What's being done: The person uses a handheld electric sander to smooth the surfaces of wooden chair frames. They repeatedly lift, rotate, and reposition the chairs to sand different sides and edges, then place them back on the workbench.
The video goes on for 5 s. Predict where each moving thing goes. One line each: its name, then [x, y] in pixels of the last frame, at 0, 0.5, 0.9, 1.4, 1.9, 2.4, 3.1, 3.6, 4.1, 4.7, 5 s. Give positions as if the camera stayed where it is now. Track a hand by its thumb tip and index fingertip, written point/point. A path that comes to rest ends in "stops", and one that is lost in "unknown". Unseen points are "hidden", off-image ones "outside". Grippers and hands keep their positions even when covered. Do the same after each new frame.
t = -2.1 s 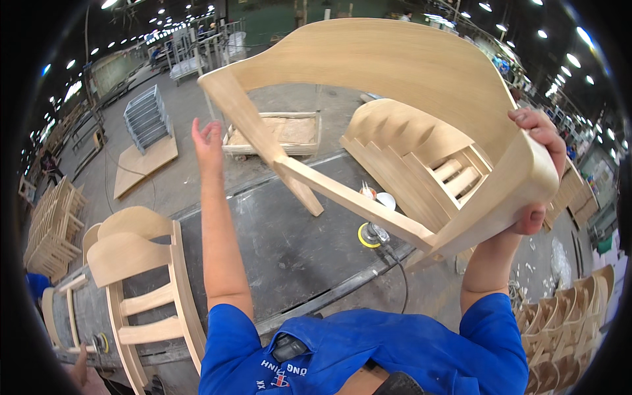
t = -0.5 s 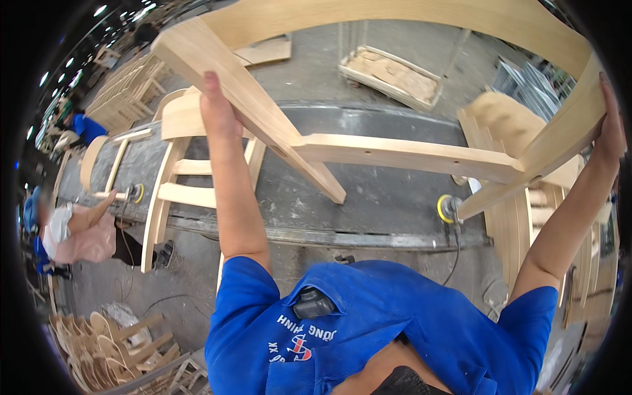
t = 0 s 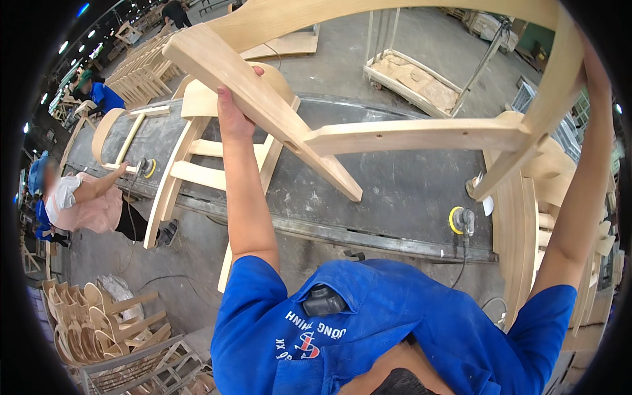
wooden chair frame with curved backrest: [395, 99] [377, 78] [368, 61] [399, 36] [419, 40] [358, 73] [549, 119] [589, 199] [208, 63] [157, 123] [168, 131]
left hand: [217, 88]/[240, 63] [254, 108]/[260, 72] [273, 114]/[269, 73] [321, 131]/[321, 91] [347, 157]/[357, 116] [364, 110]/[365, 112] [367, 74]/[382, 86] [227, 153]/[235, 152] [176, 208]/[183, 210] [183, 205]/[188, 210] [186, 215]/[191, 221]

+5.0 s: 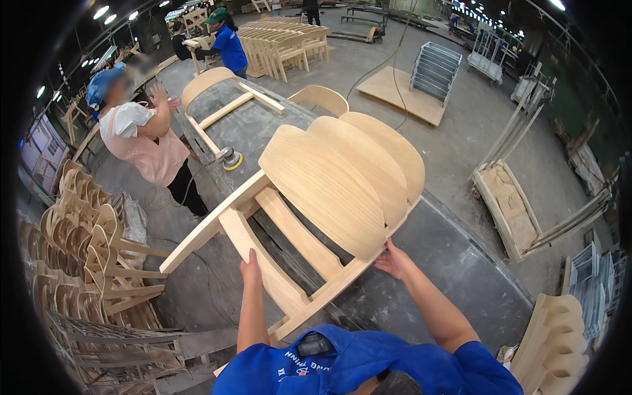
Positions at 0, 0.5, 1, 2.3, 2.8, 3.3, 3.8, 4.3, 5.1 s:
wooden chair frame with curved backrest: [301, 217] [305, 207] [306, 203] [383, 276] stops
wooden chair frame with curved backrest: outside outside outside outside outside [525, 389] outside [549, 383] [476, 294]
left hand: [251, 249]/[251, 253] [260, 238]/[258, 244] [259, 231]/[257, 239] [448, 276]/[443, 260] [465, 280]/[464, 268] [482, 298]/[482, 285] [494, 305]/[498, 293] [534, 348]/[543, 323] [419, 313]/[413, 304]
right hand: [388, 237]/[378, 245] [389, 237]/[384, 244] [384, 316]/[356, 307] unknown

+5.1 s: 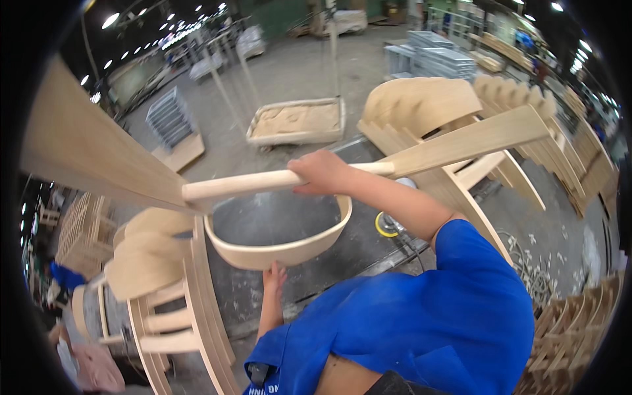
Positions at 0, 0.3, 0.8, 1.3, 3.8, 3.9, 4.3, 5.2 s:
wooden chair frame with curved backrest: [281, 202] [285, 215] [297, 193] [298, 195] hidden hidden hidden [272, 195]
handheld sander with yellow pad: [388, 224] [388, 224] [388, 224] [386, 221] [325, 229] [318, 234] [320, 235] [278, 258]
left hand: [274, 262]/[271, 262] [219, 265]/[225, 268] [98, 228]/[91, 203] [82, 256]/[78, 224] unknown
right hand: [294, 195]/[294, 177] [288, 200]/[285, 189] [316, 205]/[310, 193] [387, 229]/[390, 206] [336, 233]/[315, 219] [331, 239]/[309, 227] [332, 240]/[308, 229] [291, 260]/[264, 259]

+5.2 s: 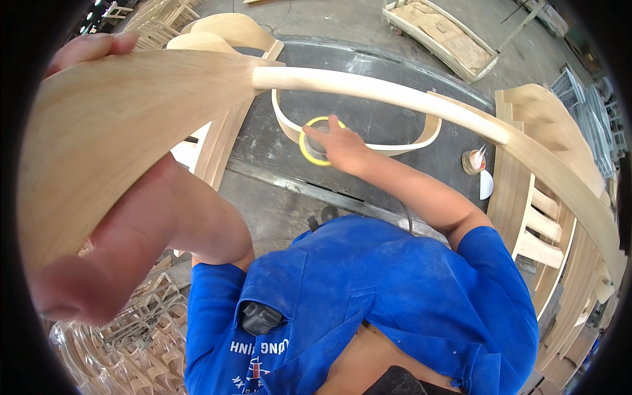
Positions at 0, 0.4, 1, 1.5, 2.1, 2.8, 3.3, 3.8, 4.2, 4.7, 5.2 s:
wooden chair frame with curved backrest: [355, 104] [361, 89] [411, 97] [429, 110] [431, 85] [407, 91] [379, 81] [375, 81] [346, 68] [131, 57] outside
handheld sander with yellow pad: [320, 141] [280, 119] [294, 128] [395, 159] [447, 209] stops
right hand: [332, 151]/[306, 131] [290, 123]/[267, 110] [302, 135]/[280, 119] [398, 175]/[393, 143] [444, 215]/[459, 195] [465, 140]/[482, 120] [410, 94]/[429, 83] [393, 97]/[410, 81] [400, 81]/[409, 57] outside [380, 26]/[373, 18]

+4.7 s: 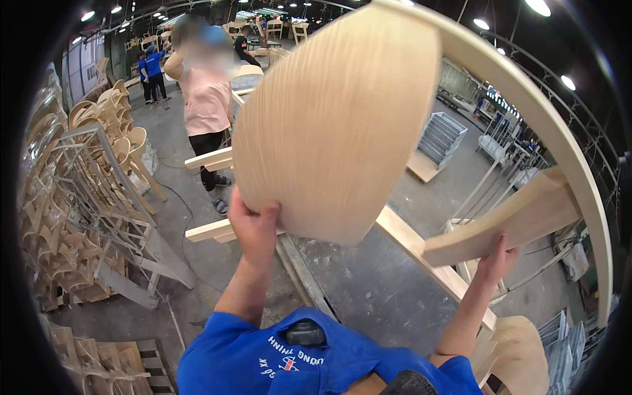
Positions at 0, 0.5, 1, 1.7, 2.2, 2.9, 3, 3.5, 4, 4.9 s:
wooden chair frame with curved backrest: [415, 163] [452, 198] [488, 217] [482, 231] [463, 231] [474, 262] [477, 264] [467, 285] [430, 313] [398, 329]
left hand: [277, 199]/[260, 171] [519, 224]/[515, 176] [462, 179]/[458, 136] [414, 118]/[395, 85] [434, 154]/[417, 108] [512, 255]/[506, 218] [509, 262]/[505, 224] [420, 269]/[423, 200] [375, 294]/[371, 250] [343, 327]/[345, 301]
right hand: [504, 233]/[508, 224] [458, 237]/[455, 230] [414, 267]/[413, 260] [470, 293]/[510, 283] [484, 287]/[506, 276] [565, 278]/[567, 248] [567, 268]/[570, 242] [562, 296]/[567, 276] [522, 375]/[532, 360] outside

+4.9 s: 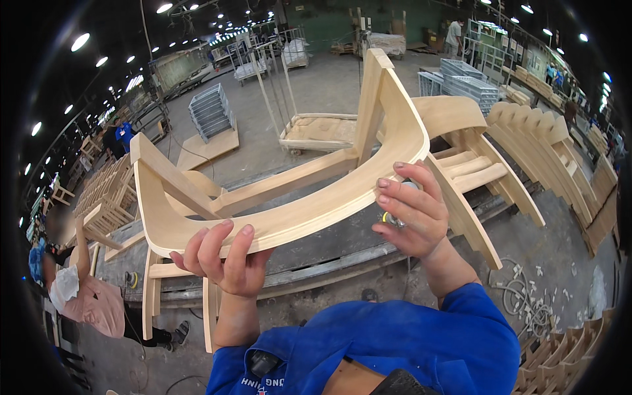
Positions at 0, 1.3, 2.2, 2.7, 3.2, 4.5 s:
wooden chair frame with curved backrest: [291, 193] [307, 229] [312, 154] [338, 115] [330, 108] [308, 82]
left hand: [279, 238]/[253, 227] [236, 263]/[187, 270] [227, 209]/[241, 196] [285, 171]/[283, 159] [296, 181]/[276, 162] [253, 183]/[229, 162]
right hand: [372, 226]/[380, 194] [448, 184]/[462, 176] [460, 101]/[468, 77] [442, 78]/[459, 45] [426, 49]/[438, 21] [401, 42]/[400, 41]

